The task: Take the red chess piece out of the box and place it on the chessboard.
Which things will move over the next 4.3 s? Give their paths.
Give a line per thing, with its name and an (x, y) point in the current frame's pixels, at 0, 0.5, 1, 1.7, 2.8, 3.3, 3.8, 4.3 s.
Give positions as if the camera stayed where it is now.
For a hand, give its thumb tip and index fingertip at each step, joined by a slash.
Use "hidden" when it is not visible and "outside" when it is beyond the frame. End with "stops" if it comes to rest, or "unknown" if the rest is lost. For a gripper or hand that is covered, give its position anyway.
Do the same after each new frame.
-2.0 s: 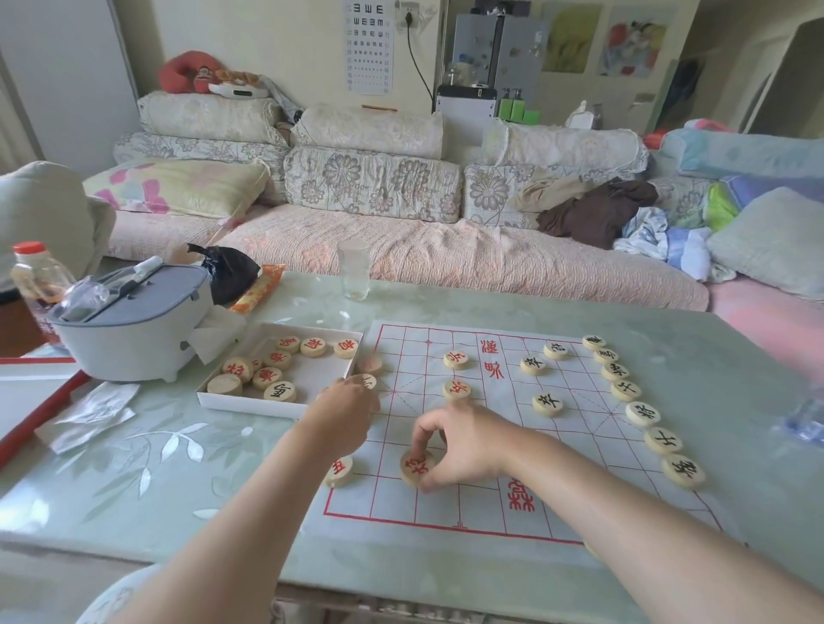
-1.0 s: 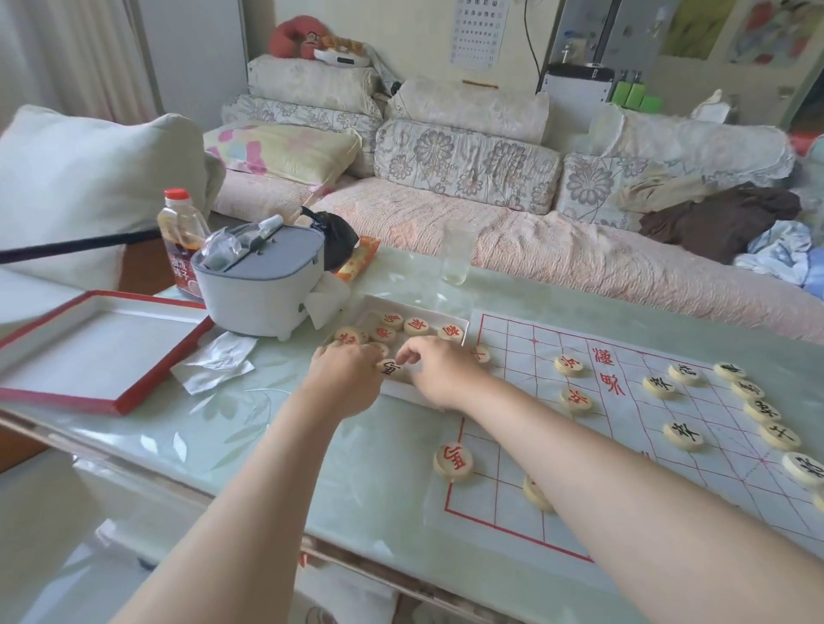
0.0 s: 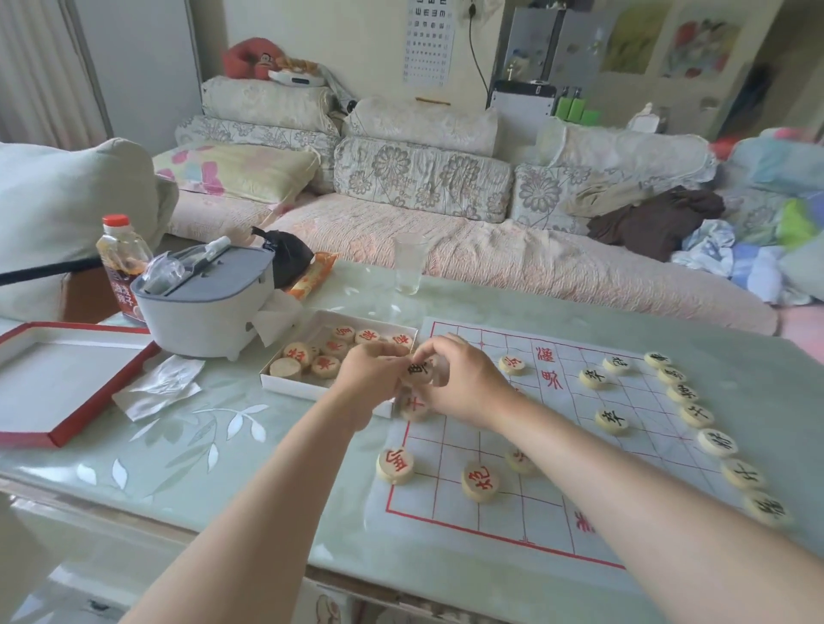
black horse chess piece: (420, 371) (562, 400) (747, 470) (812, 550) hidden hidden hidden hidden
red chariot chess piece: (402, 340) (402, 340) (402, 340) (402, 340) (402, 340) (397, 342) (395, 348) (426, 316)
left hand: (411, 361)/(412, 360) (554, 395)/(546, 390) (712, 481)/(717, 463) (748, 551)/(734, 516) (431, 376)/(431, 364) (323, 368)/(327, 371) (343, 365)/(340, 356) (357, 363)/(348, 354)
right hand: (407, 387)/(415, 366) (548, 418)/(555, 396) (723, 476)/(739, 466) (800, 567)/(810, 548) (460, 385)/(452, 368) (397, 356)/(391, 341) (384, 355)/(389, 352) (413, 320)/(419, 313)

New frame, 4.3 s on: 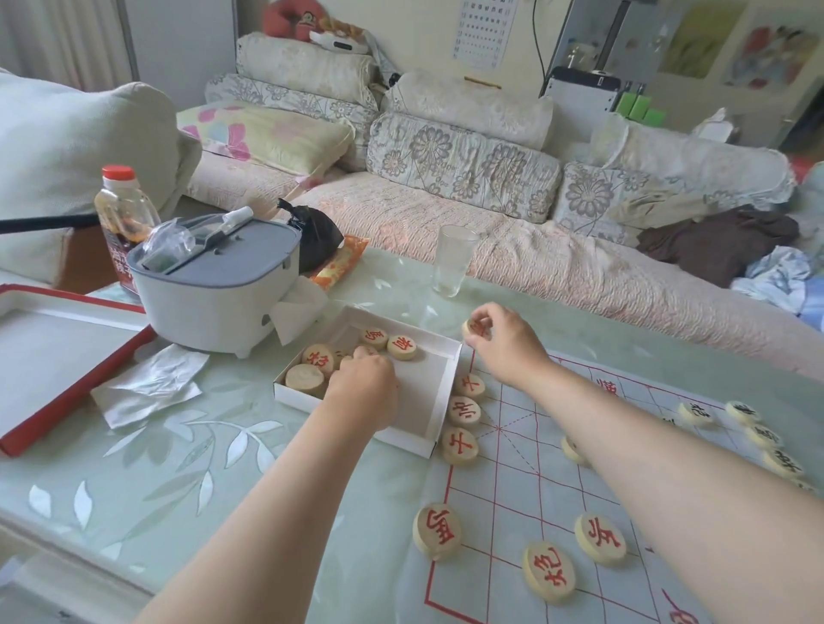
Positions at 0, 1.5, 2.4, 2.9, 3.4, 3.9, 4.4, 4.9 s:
red cannon chess piece: hidden hidden (341, 364) (353, 348) (432, 345) (559, 358) (536, 361) (534, 364)
red chariot chess piece: (365, 354) (365, 354) (365, 354) hidden hidden hidden hidden (399, 378)
left hand: (392, 381)/(380, 366) (349, 347)/(365, 324) (324, 351)/(347, 345) (341, 337)/(347, 332) (399, 341)/(408, 331) (389, 374)/(391, 343) (387, 368)/(396, 344) (389, 386)/(401, 350)
right hand: (462, 333)/(469, 325) (454, 342)/(464, 330) (463, 316)/(457, 309) (358, 368)/(347, 333) (425, 361)/(433, 336) (551, 362)/(561, 356) (533, 362)/(537, 354) (450, 360)/(435, 348)

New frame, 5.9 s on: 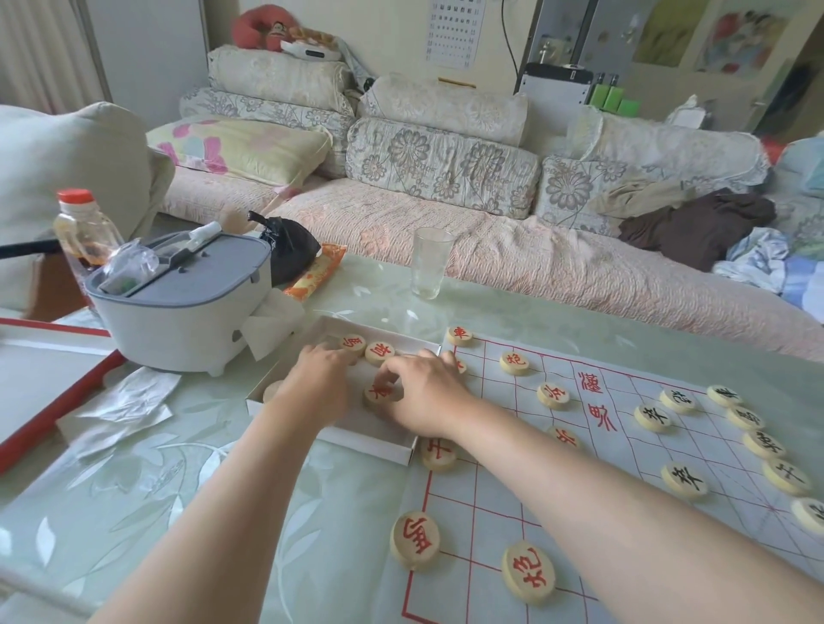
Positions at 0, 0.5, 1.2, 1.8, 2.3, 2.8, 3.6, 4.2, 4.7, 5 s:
red chariot chess piece: (380, 395) (406, 390) (404, 600) stops
red soldier chess piece: hidden hidden (416, 458) (499, 483) (571, 518) outside outside stops
red elephant chess piece: (379, 351) (379, 351) (379, 351) (379, 351) (379, 351) (379, 351) (379, 351) (376, 353) (385, 368) (394, 370)
black soldier chess piece: (273, 391) (273, 391) (273, 391) (273, 391) (273, 391) (273, 391) (273, 391) (316, 392) (350, 393) (370, 393)
left hand: (336, 383)/(354, 352) (380, 371)/(379, 342) (443, 489)/(430, 427) (531, 533)/(525, 462) (569, 522)/(583, 530) (565, 616)/(570, 582) (412, 420)/(419, 394) (295, 392)/(294, 390) (354, 372)/(347, 389) (359, 372)/(360, 380)
right hand: (368, 394)/(375, 381) (394, 407)/(407, 392) outside/(419, 603) (520, 491)/(518, 476) (574, 563)/(558, 497) outside/(572, 611) (463, 493)/(446, 479) (384, 384)/(371, 365) (373, 376)/(374, 363) (376, 375)/(384, 363)

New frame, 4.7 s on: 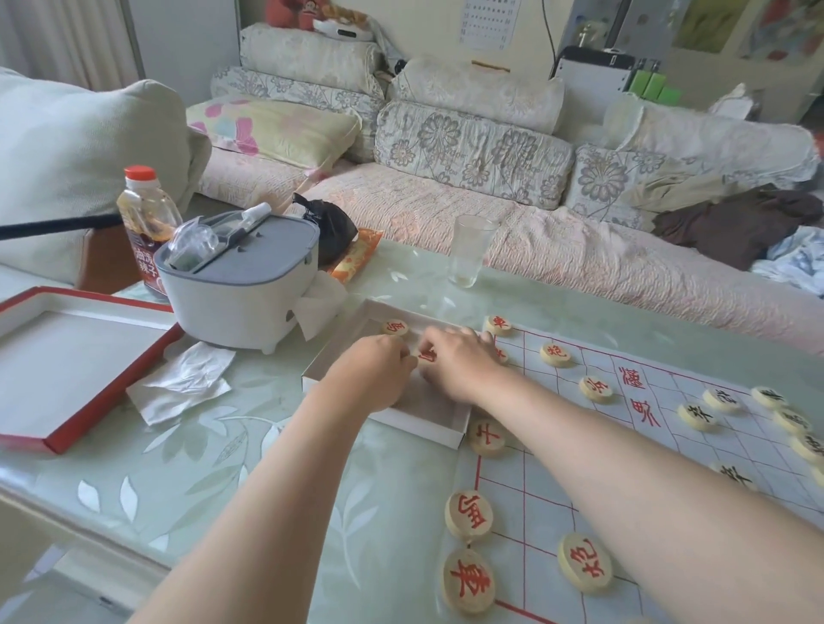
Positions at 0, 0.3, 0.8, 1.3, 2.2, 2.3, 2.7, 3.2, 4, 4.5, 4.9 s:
red elephant chess piece: (427, 354) (442, 356) (488, 414) (481, 469) stops
black soldier chess piece: (404, 378) (418, 377) (431, 400) (432, 378) (431, 384) (438, 387) (487, 388) (667, 455) (672, 480) (674, 495) (674, 495)
red soldier chess piece: hidden hidden hidden hidden hidden hidden hidden (592, 441) (675, 454) (629, 378) (596, 351)
left hand: (405, 356)/(397, 372) (407, 357)/(408, 364) (429, 405)/(437, 384) (424, 362)/(434, 355) (393, 385)/(398, 363) (387, 393)/(387, 380) (429, 361)/(435, 353) (609, 424)/(610, 418) (705, 448)/(679, 443) (596, 392)/(618, 392) (574, 350)/(579, 347)
right hand: (419, 361)/(419, 348) (426, 360)/(433, 348) (490, 438)/(475, 388) (492, 486)/(462, 440) (430, 397)/(434, 377) (435, 398)/(440, 378) (484, 401)/(490, 381) (668, 470)/(679, 452) (693, 481)/(702, 450) (626, 376)/(636, 376) (595, 346)/(600, 345)

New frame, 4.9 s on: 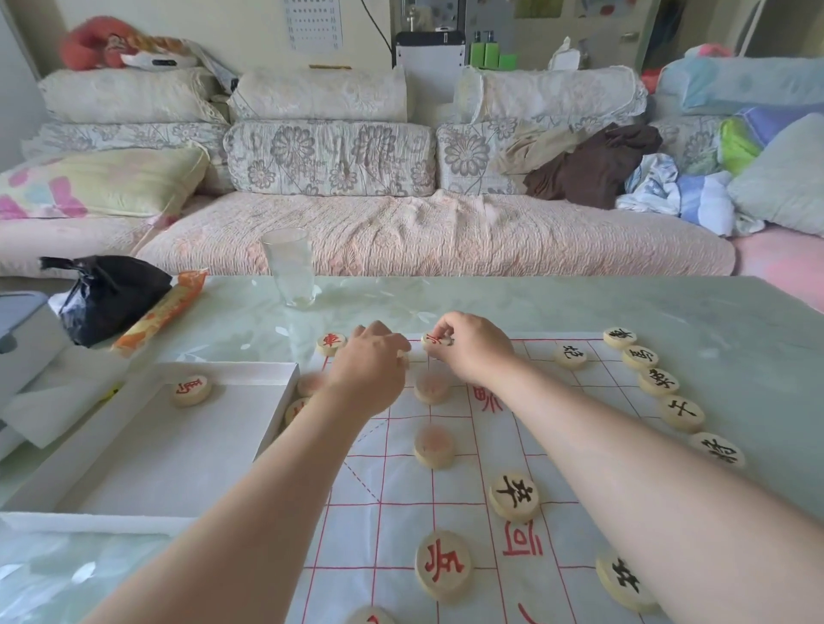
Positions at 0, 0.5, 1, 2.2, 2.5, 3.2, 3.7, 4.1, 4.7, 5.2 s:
black soldier chess piece: (514, 494) (514, 494) (509, 492) (522, 362) (524, 341) stops
red horse chess piece: (192, 389) (192, 389) (192, 389) (192, 389) (192, 389) (197, 389) (234, 360) (329, 352) (310, 360) (315, 364)
left hand: (398, 352)/(410, 345) (416, 362)/(427, 353) (449, 392)/(449, 391) (423, 364)/(427, 356) (316, 343)/(328, 328) (164, 402)/(182, 390) (194, 371)/(200, 353) (300, 392)/(310, 367) (298, 373)/(291, 342) (358, 451)/(373, 425)
right hand: (426, 339)/(436, 335) (439, 359)/(435, 361) (513, 541)/(491, 481) (481, 340)/(476, 335) (347, 368)/(339, 355) (205, 400)/(180, 391) (210, 371)/(226, 360) (311, 357)/(329, 354) (321, 365)/(313, 362) (384, 479)/(370, 467)

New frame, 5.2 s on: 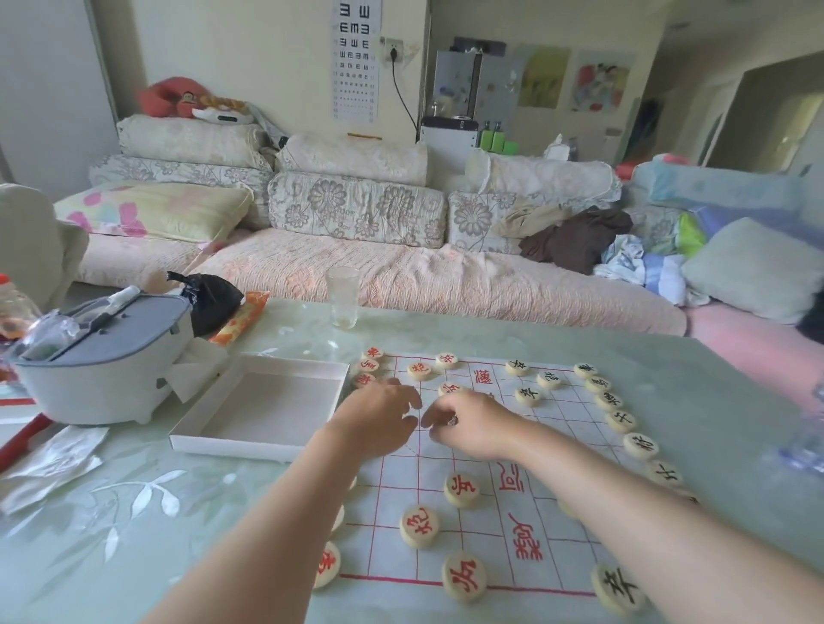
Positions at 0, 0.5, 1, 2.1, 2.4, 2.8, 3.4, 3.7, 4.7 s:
left hand: (415, 412)/(422, 400) (456, 480)/(462, 450) (457, 499)/(457, 466) (458, 590)/(459, 553) (444, 568)/(449, 535) (404, 533)/(406, 486) (384, 519)/(391, 488) (406, 542)/(413, 493) (406, 548)/(415, 490)
right hand: (431, 430)/(421, 424) (459, 500)/(464, 459) (456, 499)/(455, 460) (474, 619)/(470, 558) (470, 594)/(462, 537) (432, 522)/(413, 484) (445, 533)/(408, 477) (412, 531)/(398, 491) (409, 531)/(406, 483)

